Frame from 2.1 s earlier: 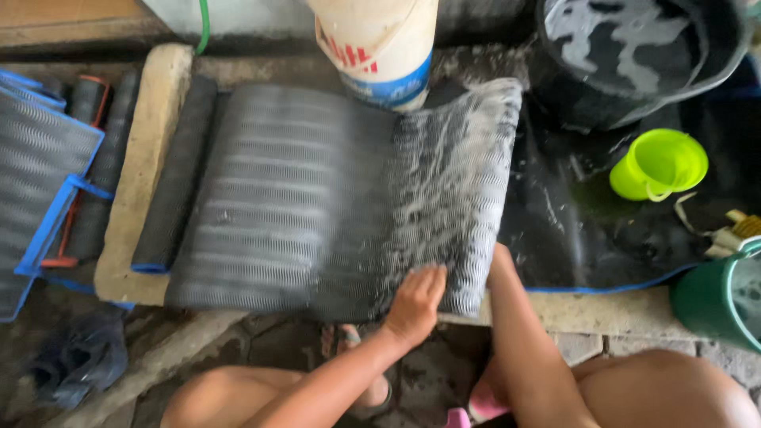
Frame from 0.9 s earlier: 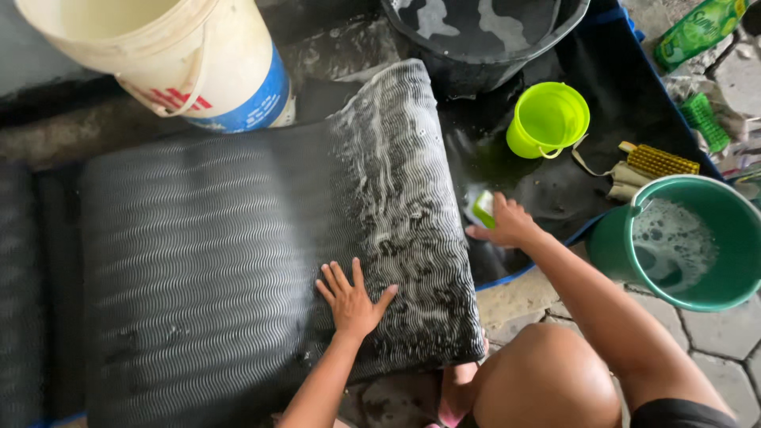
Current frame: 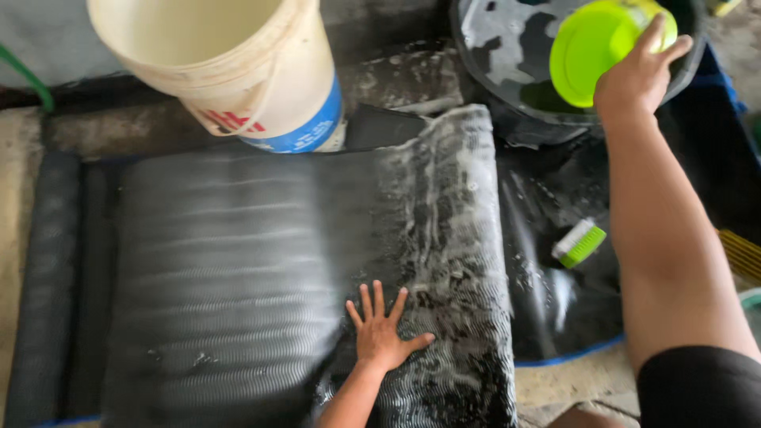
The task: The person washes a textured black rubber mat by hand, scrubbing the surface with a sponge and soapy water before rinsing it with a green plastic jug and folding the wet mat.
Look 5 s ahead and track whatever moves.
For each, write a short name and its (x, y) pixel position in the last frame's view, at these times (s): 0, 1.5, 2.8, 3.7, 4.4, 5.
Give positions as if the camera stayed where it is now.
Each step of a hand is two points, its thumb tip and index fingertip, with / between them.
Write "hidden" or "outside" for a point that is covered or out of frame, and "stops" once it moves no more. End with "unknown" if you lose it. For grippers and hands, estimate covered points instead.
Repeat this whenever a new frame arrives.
green and white scrub brush: (579, 243) (579, 243) (579, 243) (569, 239) outside (442, 319)
lime green plastic jug: (604, 50) (434, 294) (508, 273) (570, 181) stops
left hand: (434, 344)/(405, 295) (347, 366)/(303, 332) (358, 378)/(339, 342) (446, 336)/(401, 297) (420, 351)/(393, 308) (367, 369)/(332, 336)
right hand: (627, 83)/(654, 28) (431, 285)/(441, 268) (456, 257)/(469, 245) (595, 230)/(636, 232) (755, 337)/outside (454, 362)/(435, 302)

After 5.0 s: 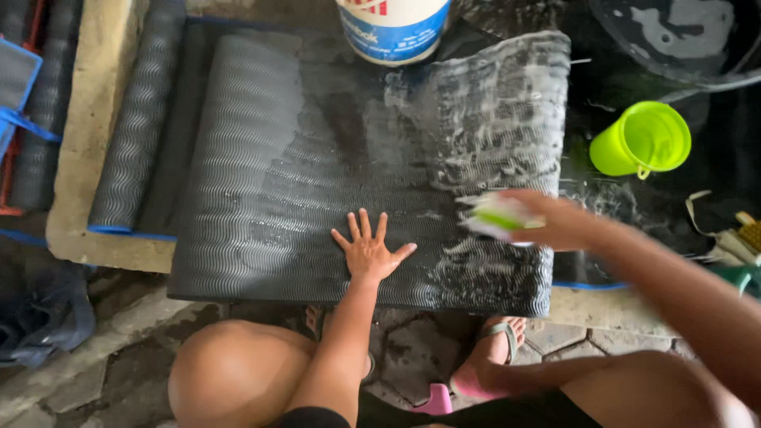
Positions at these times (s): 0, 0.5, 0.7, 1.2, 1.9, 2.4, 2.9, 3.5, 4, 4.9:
green and white scrub brush: (499, 218) (448, 114) (413, 177) (408, 102) (378, 162) (468, 161) (474, 212) (453, 75) (441, 64) (356, 173)
left hand: (413, 253)/(384, 223) (414, 250)/(384, 219) (412, 246)/(379, 214) (413, 252)/(381, 219) (414, 252)/(385, 218) (413, 255)/(389, 220) (419, 249)/(393, 244) (411, 248)/(384, 191) (414, 243)/(384, 189) (417, 241)/(380, 176)
right hand: (507, 248)/(498, 201) (448, 137)/(445, 109) (419, 197)/(414, 179) (406, 119)/(422, 101) (383, 184)/(378, 165) (467, 181)/(468, 157) (474, 237)/(474, 211) (446, 96)/(455, 69) (436, 81)/(442, 54) (372, 194)/(349, 169)

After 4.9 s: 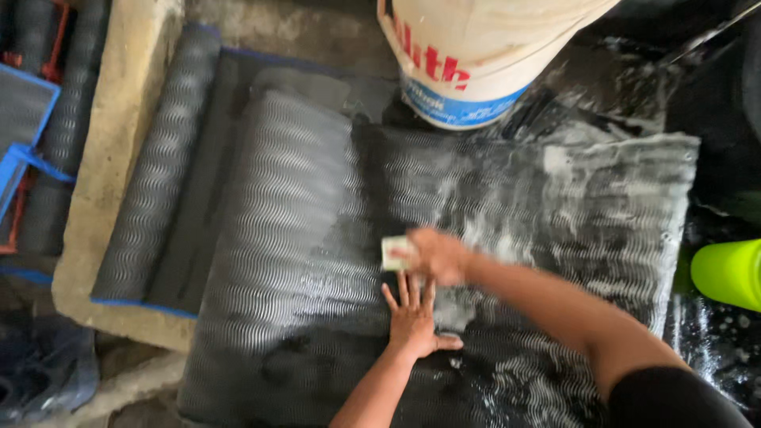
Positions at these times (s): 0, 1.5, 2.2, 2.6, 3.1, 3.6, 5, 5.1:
green and white scrub brush: (401, 253) (435, 284) (473, 274) (482, 246) (473, 175) (519, 156) (420, 362) (415, 385)
left hand: (466, 350)/(433, 280) (467, 352)/(433, 281) (465, 357)/(434, 282) (465, 357)/(433, 283) (465, 358)/(431, 283) (464, 360)/(433, 284) outside/(370, 346) outside/(358, 348)
right hand: (417, 283)/(395, 255) (440, 315)/(431, 286) (476, 299)/(477, 285) (483, 259)/(480, 229) (458, 200)/(483, 185) (507, 177)/(521, 144) (422, 397)/(413, 355) (423, 423)/(402, 384)

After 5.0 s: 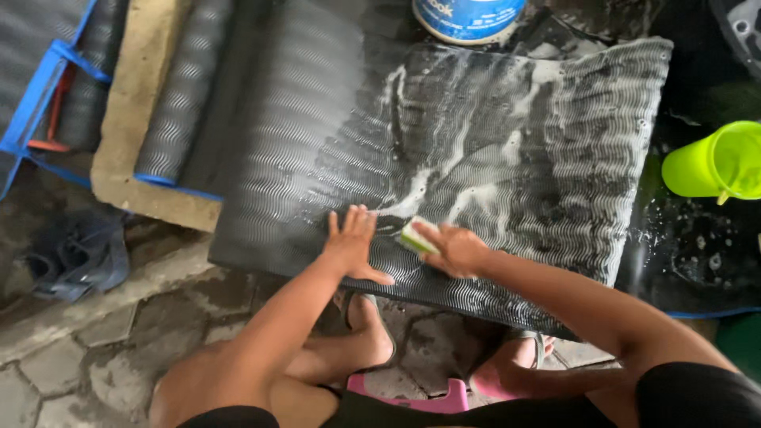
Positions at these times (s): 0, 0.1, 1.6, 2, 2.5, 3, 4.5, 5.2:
black textured rubber mat: (434, 166) (434, 166) (434, 166) (434, 166) (434, 166) (434, 166) (441, 171) (496, 182)
green and white scrub brush: (421, 237) (417, 253) (477, 281) (498, 241) (497, 241) (462, 239) (624, 224) (464, 262)
left hand: (398, 293)/(377, 221) (388, 293)/(367, 222) (421, 310)/(429, 230) (421, 305)/(428, 229) (419, 304)/(429, 230) (382, 298)/(382, 222) (396, 295)/(396, 227) (448, 290)/(426, 227)
right hand: (422, 265)/(415, 233) (423, 284)/(405, 254) (481, 313)/(469, 285) (494, 271)/(493, 239) (488, 266)/(492, 235) (455, 263)/(460, 235) (603, 251)/(648, 238) (462, 292)/(471, 266)

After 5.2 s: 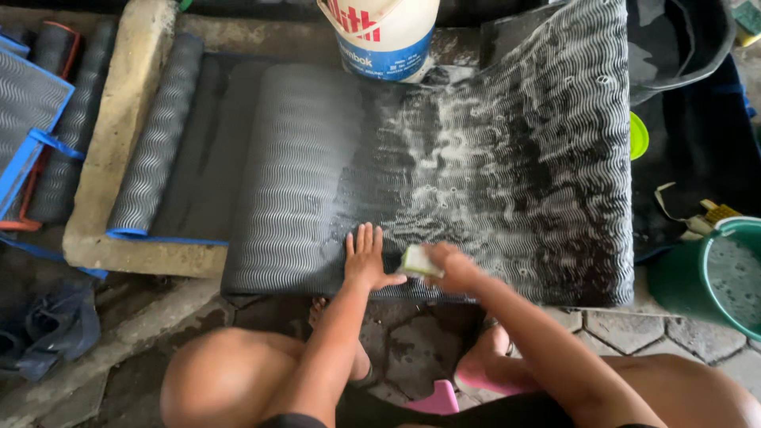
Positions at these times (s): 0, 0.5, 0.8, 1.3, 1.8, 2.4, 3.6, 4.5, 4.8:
green and white scrub brush: (420, 262) (417, 218) (418, 215) (409, 254) (423, 287) (433, 249) (481, 257) (430, 251) (416, 230)
left hand: (409, 287)/(380, 236) (406, 290)/(385, 230) (405, 294)/(385, 231) (405, 295)/(386, 231) (399, 297)/(386, 230) (398, 299)/(412, 244) (423, 299)/(407, 242) (412, 285)/(386, 231) (417, 268)/(391, 236)
right hand: (423, 289)/(427, 265) (413, 238)/(414, 209) (424, 237)/(410, 212) (416, 279)/(400, 251) (429, 306)/(415, 284) (438, 271)/(431, 244) (487, 282)/(477, 253) (430, 272)/(423, 247) (413, 244)/(414, 224)

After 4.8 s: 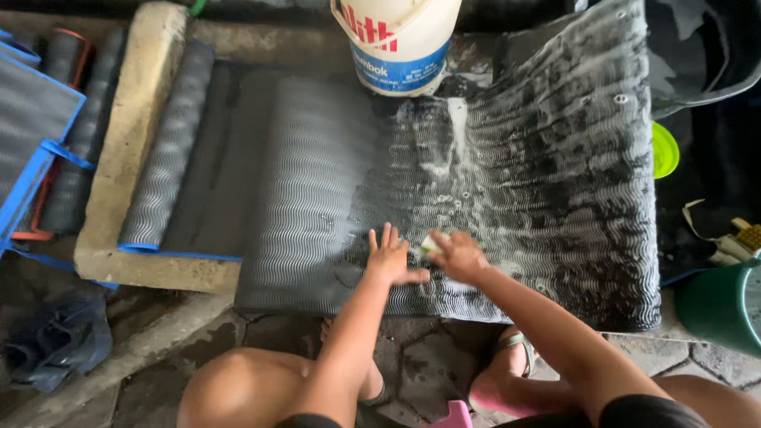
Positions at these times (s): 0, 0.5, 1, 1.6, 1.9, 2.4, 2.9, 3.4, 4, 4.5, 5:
green and white scrub brush: (432, 246) (428, 217) (429, 114) (409, 140) (402, 136) (445, 92) (436, 244) (428, 265) (448, 283) (436, 265) (507, 247)
left hand: (434, 288)/(406, 252) (428, 283)/(412, 224) (420, 264)/(411, 216) (419, 259)/(413, 214) (420, 259)/(411, 215) (419, 259)/(412, 213) (427, 281)/(414, 222) (416, 318)/(401, 258) (419, 334)/(400, 256) (423, 327)/(401, 254) (416, 317)/(398, 253)
right hand: (429, 261)/(430, 240) (430, 237)/(420, 216) (424, 129)/(423, 106) (411, 146)/(421, 145) (404, 156)/(396, 131) (438, 104)/(440, 79) (431, 265)/(424, 237) (428, 284)/(417, 256) (445, 305)/(440, 277) (433, 278)/(431, 257) (499, 266)/(505, 239)

